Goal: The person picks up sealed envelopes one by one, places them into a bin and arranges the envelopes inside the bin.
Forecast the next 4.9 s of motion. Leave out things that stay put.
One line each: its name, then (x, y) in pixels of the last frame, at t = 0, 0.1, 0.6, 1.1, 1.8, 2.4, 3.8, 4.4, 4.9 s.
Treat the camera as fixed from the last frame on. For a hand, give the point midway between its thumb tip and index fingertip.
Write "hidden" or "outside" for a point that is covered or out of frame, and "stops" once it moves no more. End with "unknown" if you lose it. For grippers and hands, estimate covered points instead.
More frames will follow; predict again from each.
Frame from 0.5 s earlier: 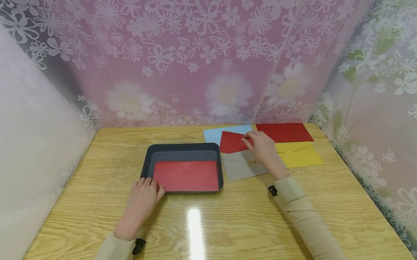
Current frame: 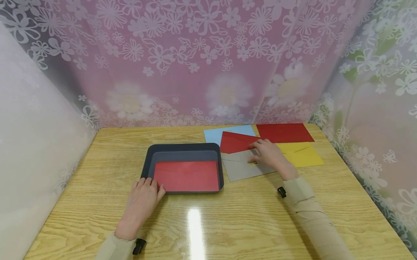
gray envelope with gold emblem: (253, 162) (253, 163) (256, 166) (258, 164) (262, 152) (231, 152) (186, 175) stops
right hand: (253, 154) (253, 156) (257, 159) (257, 151) (259, 135) (231, 134) (194, 160) (211, 155) (249, 149)

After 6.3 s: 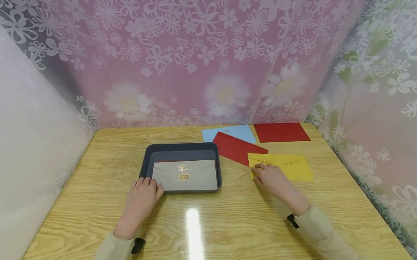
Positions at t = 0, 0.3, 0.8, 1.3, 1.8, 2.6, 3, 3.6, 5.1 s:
yellow envelope: (280, 167) (280, 174) (280, 173) (280, 174) (278, 180) (273, 170) (260, 160) (212, 155) (184, 176)
right hand: (257, 174) (255, 179) (277, 163) (280, 166) (280, 171) (272, 157) (259, 144) (219, 136) (211, 154)

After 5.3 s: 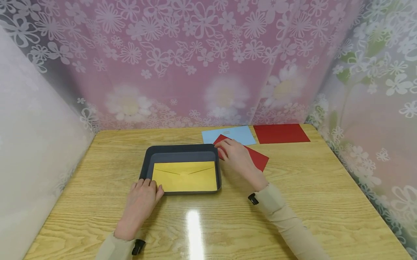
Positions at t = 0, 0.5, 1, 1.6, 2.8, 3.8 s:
red envelope: (251, 156) (239, 155) (247, 158) (251, 166) (253, 175) (257, 160)
right hand: (221, 149) (237, 159) (249, 166) (259, 171) (258, 167) (259, 146)

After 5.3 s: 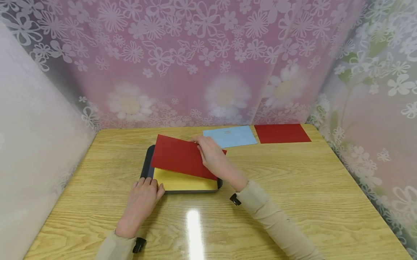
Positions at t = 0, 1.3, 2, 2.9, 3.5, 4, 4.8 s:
red envelope: (188, 157) (187, 175) stops
light blue envelope: (230, 136) (230, 136) (229, 136) (237, 143) (244, 153) (249, 163) (250, 169)
right hand: (199, 144) (226, 142) (244, 146) (253, 156) (260, 166) (266, 176) (266, 174)

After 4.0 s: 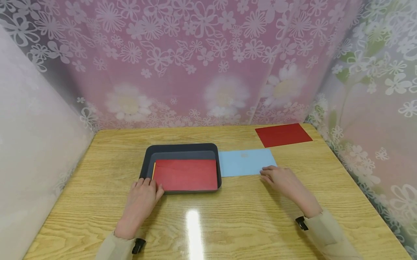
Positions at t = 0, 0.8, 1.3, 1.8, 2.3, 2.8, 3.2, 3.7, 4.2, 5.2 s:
light blue envelope: (248, 162) (248, 169) (248, 170) (249, 170) (253, 175) (254, 180) (255, 182) (255, 172) (262, 162) (205, 153)
right hand: (264, 176) (264, 173) (251, 162) (251, 162) (254, 167) (255, 171) (255, 170) (252, 157) (255, 144) (202, 135)

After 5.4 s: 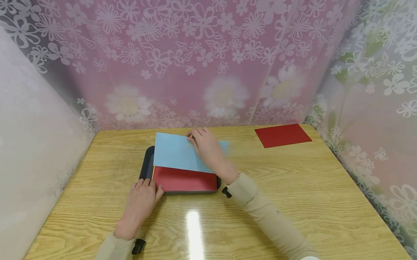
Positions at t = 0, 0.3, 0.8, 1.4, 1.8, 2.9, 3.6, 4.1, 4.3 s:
light blue envelope: (190, 154) (185, 166) (186, 175) stops
red envelope: (283, 135) (283, 135) (283, 135) (283, 135) (283, 135) (277, 144) (271, 156) (264, 164) (264, 163)
right hand: (192, 138) (187, 151) (192, 158) (237, 137) (263, 136) (264, 156) (252, 168) (243, 176) (244, 174)

